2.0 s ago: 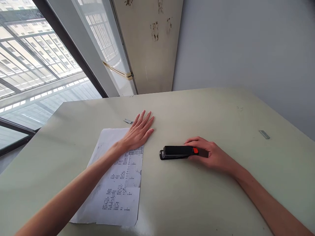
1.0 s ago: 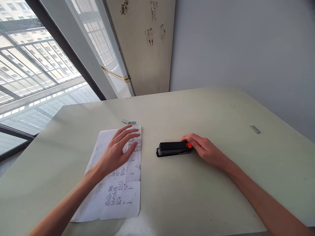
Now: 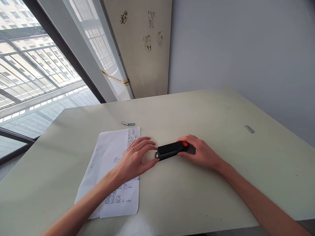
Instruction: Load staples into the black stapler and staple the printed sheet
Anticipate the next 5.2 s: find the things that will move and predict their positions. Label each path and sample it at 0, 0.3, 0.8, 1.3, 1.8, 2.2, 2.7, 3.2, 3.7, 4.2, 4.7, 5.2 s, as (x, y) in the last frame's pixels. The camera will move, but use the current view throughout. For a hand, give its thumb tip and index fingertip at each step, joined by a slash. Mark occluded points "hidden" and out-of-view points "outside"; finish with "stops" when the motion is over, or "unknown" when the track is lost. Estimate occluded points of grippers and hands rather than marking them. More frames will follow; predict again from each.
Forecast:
strip of staples: (131, 124) (131, 124) (131, 124) (131, 125) (136, 134) (141, 143) (146, 154) (148, 154) (151, 158) hidden hidden hidden
left hand: (156, 158)/(157, 152) (154, 157)/(154, 155) (143, 155)/(144, 148) (132, 125)/(131, 123) (135, 127)/(135, 127) (141, 145)/(143, 143) (145, 155)/(147, 154) (146, 156)/(148, 154) (144, 166)/(149, 160) (165, 158)/(162, 153) (148, 143)/(146, 138) (120, 136)/(114, 138)

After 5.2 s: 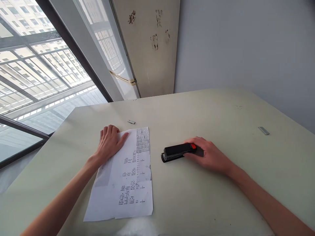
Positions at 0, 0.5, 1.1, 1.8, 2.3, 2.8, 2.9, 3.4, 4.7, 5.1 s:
black stapler with red button: (180, 151) (180, 152) (181, 151) (177, 153) (168, 157) stops
printed paper sheet: (124, 172) (133, 182) (142, 179) (141, 183) (137, 182) (137, 179) stops
left hand: (126, 134)/(120, 136) (131, 136)/(129, 142) (131, 133)/(130, 139) (161, 190)/(170, 170) (162, 187)/(169, 169) (162, 183)/(168, 166) (162, 183)/(168, 166) stops
right hand: (185, 154)/(183, 148) (185, 154)/(183, 148) (185, 154)/(183, 148) (174, 135)/(171, 140) (157, 143)/(160, 139) (157, 146)/(162, 141) (158, 146)/(162, 141) (159, 145)/(161, 138) stops

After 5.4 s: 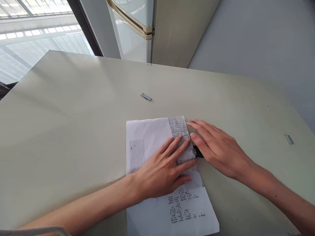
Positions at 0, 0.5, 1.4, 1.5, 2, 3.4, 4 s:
black stapler with red button: (198, 152) (201, 152) (206, 152) (207, 152) (195, 120) (183, 113) (174, 117)
printed paper sheet: (165, 174) (164, 171) (161, 179) (158, 181) (156, 195) (251, 189) (255, 146)
left hand: (191, 178)/(197, 160) (190, 177)/(195, 158) (184, 182)/(197, 163) (181, 184)/(196, 164) (137, 158)/(145, 136) (185, 115)/(175, 108) (162, 125)/(158, 110)
right hand: (194, 136)/(187, 125) (192, 135)/(184, 124) (209, 153)/(199, 137) (209, 156)/(202, 139) (196, 123)/(189, 112) (234, 184)/(253, 165) (237, 140)/(238, 123)

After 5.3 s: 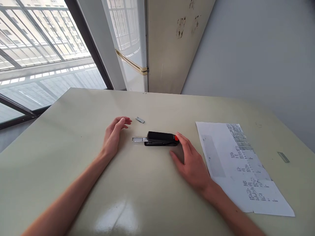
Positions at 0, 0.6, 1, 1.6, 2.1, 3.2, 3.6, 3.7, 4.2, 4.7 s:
black stapler with red button: (162, 139) (161, 150) (156, 162) (163, 150) (164, 149) (155, 134) (144, 121) stops
strip of staples: (138, 140) hidden hidden hidden hidden hidden (131, 144) (134, 146) (156, 160) (279, 157)
left hand: (123, 119)/(129, 121) (126, 121)/(137, 126) (132, 130)/(139, 131) (129, 129)/(135, 127) (139, 143)/(147, 131) (131, 127)/(123, 143) (131, 130)/(142, 134) (132, 131)/(146, 134) (145, 139)/(157, 143) (142, 132)/(147, 130)
right hand: (174, 152)/(175, 135) (169, 154)/(170, 160) (167, 160)/(171, 177) (170, 156)/(169, 159) (168, 157)/(168, 156) (159, 142)/(160, 137) (152, 133)/(152, 123) (147, 144)/(145, 135) (163, 161)/(161, 158) (285, 160)/(280, 162)

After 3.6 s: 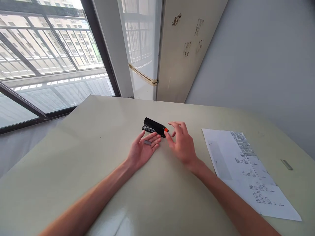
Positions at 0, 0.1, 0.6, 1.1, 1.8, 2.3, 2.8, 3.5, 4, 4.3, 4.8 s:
printed paper sheet: (239, 167) (239, 167) (239, 167) (239, 167) (234, 165) (228, 166) (212, 188) (168, 191) (158, 182) (156, 181) (155, 180)
strip of staples: (147, 142) (150, 144) (170, 156) (282, 161) (288, 167) stops
left hand: (146, 131)/(156, 134) (148, 132)/(161, 134) (161, 137)/(170, 142) (157, 132)/(160, 132) (150, 132)/(152, 129) (155, 134)/(155, 133) (167, 146)/(166, 148) (163, 155)/(166, 147) (158, 151)/(163, 145) (160, 150)/(163, 143) (158, 147)/(161, 145)
right hand: (165, 134)/(165, 126) (162, 143)/(159, 135) (177, 157)/(175, 155) (289, 164)/(285, 167) (246, 170)/(242, 157) (239, 172)/(235, 158) (228, 190)/(229, 167) (216, 166)/(209, 157) (205, 141)/(200, 139) stops

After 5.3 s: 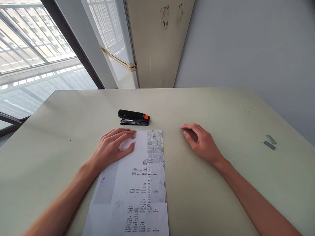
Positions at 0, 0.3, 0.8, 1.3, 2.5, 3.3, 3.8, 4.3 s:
black stapler with red button: (134, 117) (134, 117) (134, 117) (134, 117) (205, 149) (205, 149) (210, 151) (206, 151)
left hand: (133, 143)/(135, 140) (130, 143)/(133, 139) (124, 129)/(124, 122) (134, 119)/(129, 113) (190, 159)/(188, 136) (168, 150)/(167, 136) (185, 151)/(180, 148) (145, 126)/(142, 122)
right hand: (186, 133)/(181, 130) (185, 133)/(181, 130) (186, 132)/(181, 131) (187, 132)/(181, 131) (257, 108)/(226, 112) (233, 117)/(200, 122) (223, 119)/(199, 129) (215, 122)/(195, 132)

